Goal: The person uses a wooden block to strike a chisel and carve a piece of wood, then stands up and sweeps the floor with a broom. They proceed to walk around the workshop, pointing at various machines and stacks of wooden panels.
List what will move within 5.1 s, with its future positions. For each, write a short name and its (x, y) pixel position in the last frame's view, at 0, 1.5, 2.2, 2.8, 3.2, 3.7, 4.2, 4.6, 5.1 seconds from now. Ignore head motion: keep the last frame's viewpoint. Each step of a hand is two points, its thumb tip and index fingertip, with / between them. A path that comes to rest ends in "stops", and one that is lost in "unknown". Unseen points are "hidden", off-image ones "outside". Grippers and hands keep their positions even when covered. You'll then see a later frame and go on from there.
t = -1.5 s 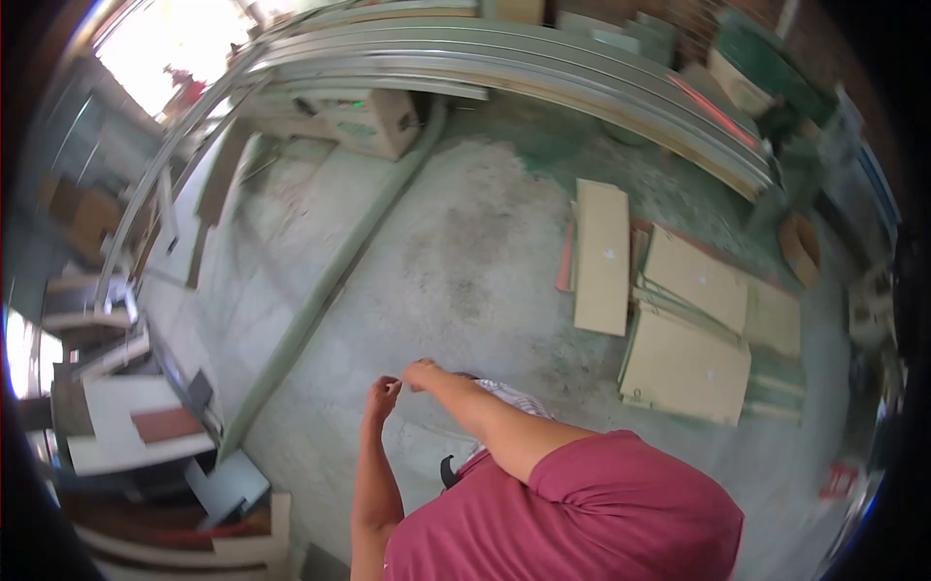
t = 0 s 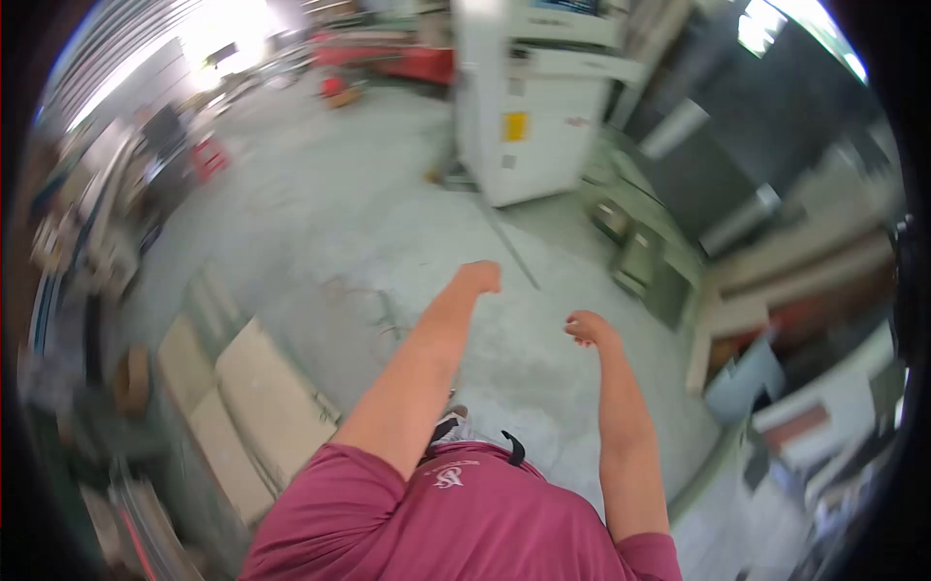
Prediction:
left hand: (493, 292)/(489, 287) (242, 389)/(241, 391) (273, 359)/(272, 361) (294, 355)/(293, 358) (306, 330)/(305, 333) (304, 344)/(302, 347) (304, 343)/(304, 344) (272, 302)/(273, 304) (244, 298)/(245, 302)
right hand: (568, 328)/(569, 321) (282, 339)/(280, 336) (316, 312)/(313, 307) (339, 303)/(334, 302) (360, 287)/(357, 283) (345, 291)/(342, 287) (340, 293)/(338, 293) (303, 267)/(303, 266) (262, 252)/(262, 253)

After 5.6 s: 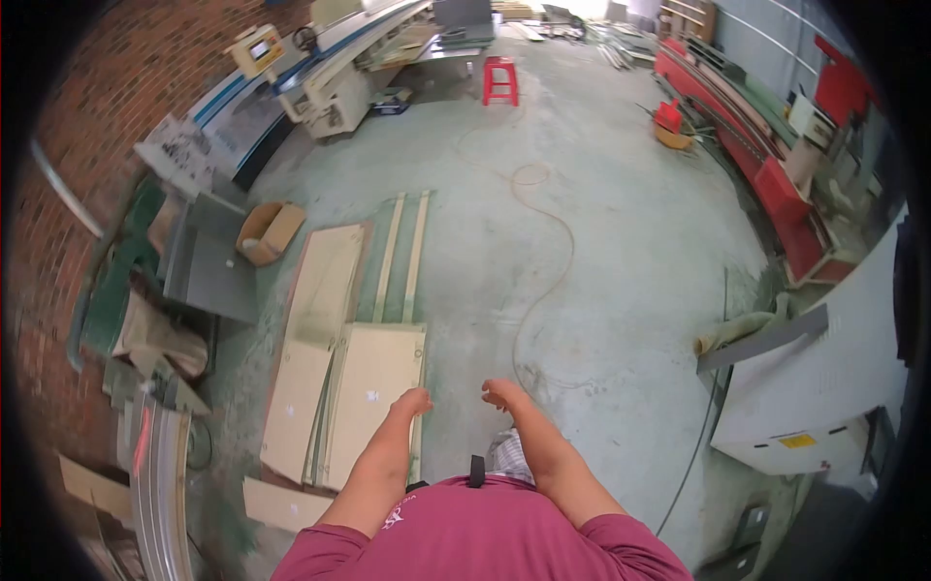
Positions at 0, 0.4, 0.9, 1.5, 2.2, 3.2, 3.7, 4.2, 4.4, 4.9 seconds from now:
left hand: (431, 406)/(428, 405) (531, 329)/(527, 327) (591, 317)/(588, 315) (628, 361)/(625, 358) (601, 432)/(600, 429) (610, 470)/(610, 465) (617, 437)/(617, 433) (623, 431)/(623, 428) (625, 435)/(624, 431) (614, 373)/(611, 370)
right hand: (485, 398)/(486, 391) (566, 340)/(566, 336) (634, 350)/(637, 348) (646, 413)/(659, 414) (582, 481)/(584, 480) (588, 520)/(590, 519) (591, 469)/(594, 470) (599, 471)/(601, 472) (598, 473)/(601, 473) (616, 414)/(620, 413)

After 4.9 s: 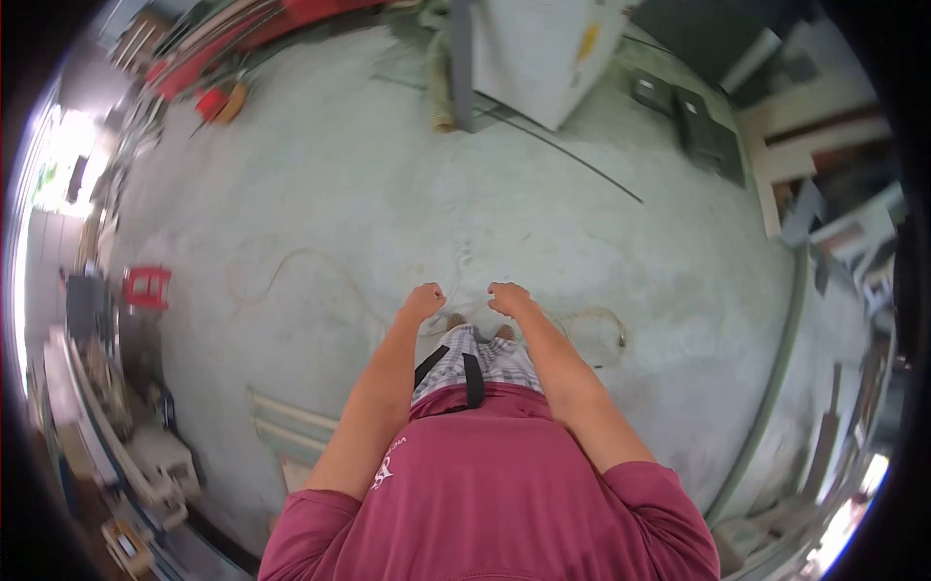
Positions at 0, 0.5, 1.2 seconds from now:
left hand: (444, 300)/(439, 299) (396, 309)/(393, 309) (275, 195)/(275, 198)
right hand: (492, 302)/(492, 292) (444, 291)/(446, 289) (284, 164)/(286, 159)

